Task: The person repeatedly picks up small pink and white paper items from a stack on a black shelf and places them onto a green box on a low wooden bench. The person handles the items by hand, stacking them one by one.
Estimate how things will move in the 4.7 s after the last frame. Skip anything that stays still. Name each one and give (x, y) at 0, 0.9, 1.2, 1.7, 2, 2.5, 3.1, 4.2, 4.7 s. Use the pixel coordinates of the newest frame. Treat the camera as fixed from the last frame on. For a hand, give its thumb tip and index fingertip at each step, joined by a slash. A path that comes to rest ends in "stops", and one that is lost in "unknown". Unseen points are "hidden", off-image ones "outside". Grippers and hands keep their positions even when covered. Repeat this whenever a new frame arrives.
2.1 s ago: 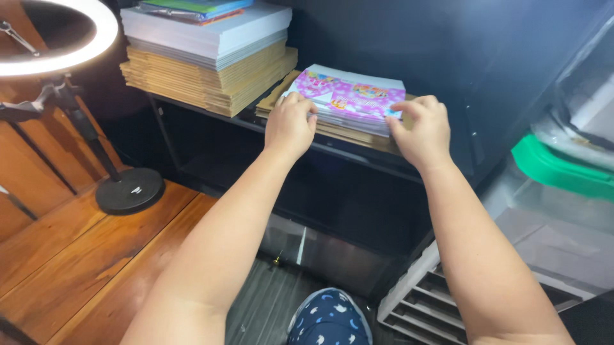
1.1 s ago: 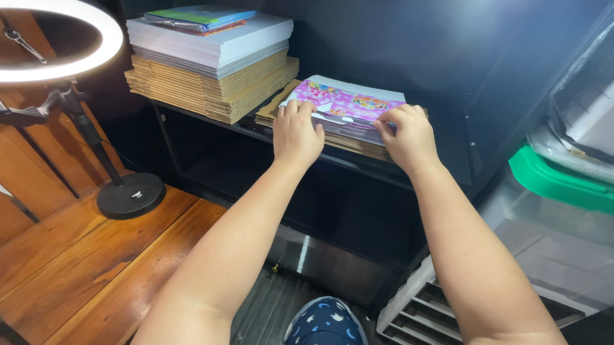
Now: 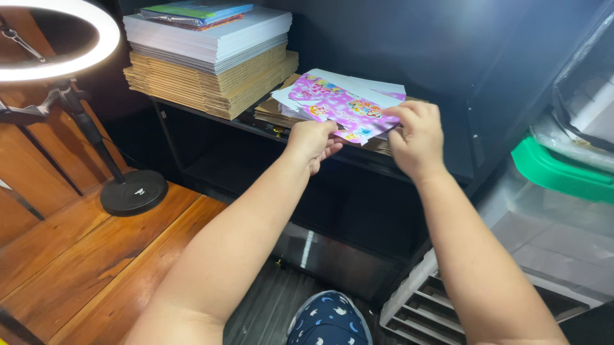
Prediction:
flat pink princess gift box: (340, 104) (343, 108) (329, 107) (319, 112) (323, 115) (281, 143) (136, 231) outside outside
left hand: (337, 129)/(332, 131) (307, 119)/(329, 139) (328, 136)/(319, 130) (283, 144)/(282, 128) (277, 145)/(283, 130) (220, 179)/(230, 162) (69, 289)/(72, 260) outside outside
right hand: (395, 133)/(382, 118) (386, 146)/(377, 143) (342, 154)/(334, 151) (406, 113)/(406, 102) (392, 113)/(391, 109) (349, 141)/(352, 127) (226, 212)/(228, 194) outside outside

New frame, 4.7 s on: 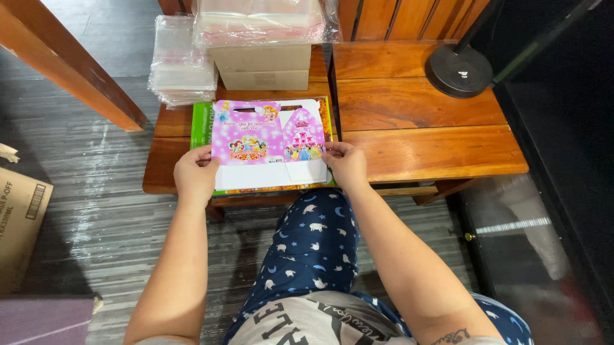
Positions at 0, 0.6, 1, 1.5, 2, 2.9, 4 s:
flat pink princess gift box: (270, 144) (271, 142) (272, 141) (272, 142) (271, 141) (426, 161) (426, 161)
left hand: (222, 163)/(215, 150) (221, 168)/(215, 155) (220, 166)/(224, 156) (220, 169)/(224, 156) (222, 169)/(224, 157) (361, 135)/(364, 131) outside
right hand: (320, 158)/(325, 146) (319, 161)/(322, 150) (321, 160)/(320, 151) (320, 161)/(319, 152) (321, 162)/(320, 153) (499, 191)/(499, 184) outside

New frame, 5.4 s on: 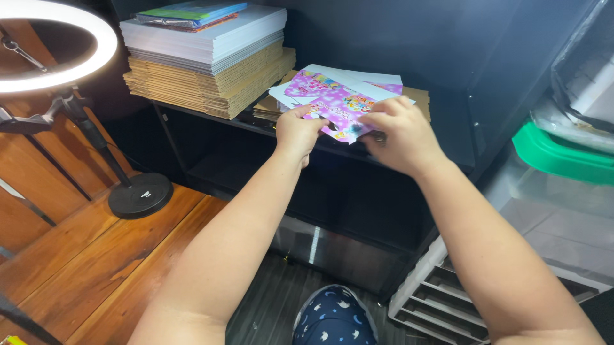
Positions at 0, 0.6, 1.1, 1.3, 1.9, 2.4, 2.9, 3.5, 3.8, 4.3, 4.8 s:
flat pink princess gift box: (336, 103) (343, 102) (326, 99) (315, 100) (306, 107) (298, 123) (247, 147) (114, 238) (39, 316) outside outside
left hand: (329, 124)/(309, 110) (295, 108)/(291, 105) (321, 126)/(320, 127) (319, 122)/(308, 124) (262, 131)/(259, 117) (241, 146)/(245, 135) (179, 182)/(191, 168) (38, 299)/(46, 277) outside outside outside
right hand: (366, 142)/(362, 125) (407, 125)/(402, 125) (353, 132)/(351, 131) (328, 141)/(324, 138) (390, 102)/(391, 97) (367, 123)/(368, 114) (318, 141)/(316, 132) (196, 219)/(198, 203) (133, 279)/(135, 259) outside outside

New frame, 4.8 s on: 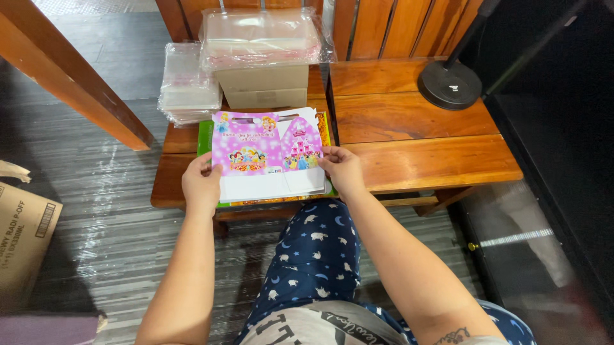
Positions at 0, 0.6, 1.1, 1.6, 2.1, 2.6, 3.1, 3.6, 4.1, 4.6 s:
left hand: (222, 167)/(215, 154) (228, 173)/(219, 161) (227, 176)/(218, 165) (226, 172)/(216, 159) (226, 175)/(217, 161) (227, 176)/(218, 162) (225, 174)/(227, 165) (225, 173)/(228, 166) (222, 171)/(215, 162) (336, 153)/(334, 141)
right hand: (313, 160)/(319, 149) (316, 166)/(323, 156) (316, 168)/(320, 160) (316, 172)/(320, 162) (314, 176)/(317, 164) (317, 179)/(318, 164) (315, 180)/(316, 164) (315, 180)/(317, 164) (323, 174)/(326, 163) (439, 190)/(442, 182)

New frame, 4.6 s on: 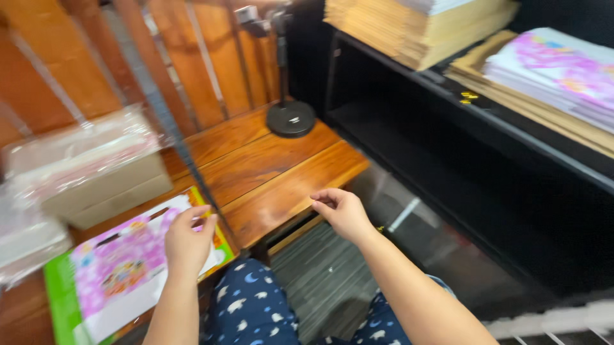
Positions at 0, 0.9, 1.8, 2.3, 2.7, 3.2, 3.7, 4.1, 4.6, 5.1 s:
flat pink princess gift box: (566, 69) (590, 70) (583, 69) (576, 68) (573, 76) (563, 80) (570, 88) (557, 85) (525, 77) (515, 79)
left hand: (215, 223)/(209, 213) (491, 120)/(495, 116) (546, 125)/(541, 90) (549, 126)/(525, 100) (558, 166)/(561, 142) outside/(588, 144) (567, 144)/(559, 149) (526, 88)/(507, 117) (520, 98)/(504, 107) (472, 103)/(457, 91)
right hand: (314, 211)/(314, 203) outside (612, 113)/(613, 115) outside (544, 123)/(548, 121) outside outside (613, 140)/(610, 136) (522, 132)/(525, 118) outside

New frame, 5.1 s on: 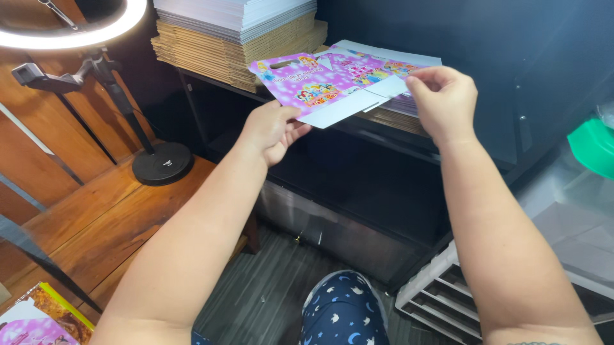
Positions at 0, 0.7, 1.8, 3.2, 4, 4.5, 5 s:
flat pink princess gift box: (334, 84) (333, 89) (102, 200) outside outside stops
left hand: (304, 113)/(295, 103) (278, 118)/(283, 105) (18, 265)/(26, 245) outside outside outside outside
right hand: (412, 86)/(410, 80) (409, 86)/(407, 85) (193, 183)/(199, 168) outside/(66, 333) outside/(78, 333) outside/(77, 336) outside/(76, 336)

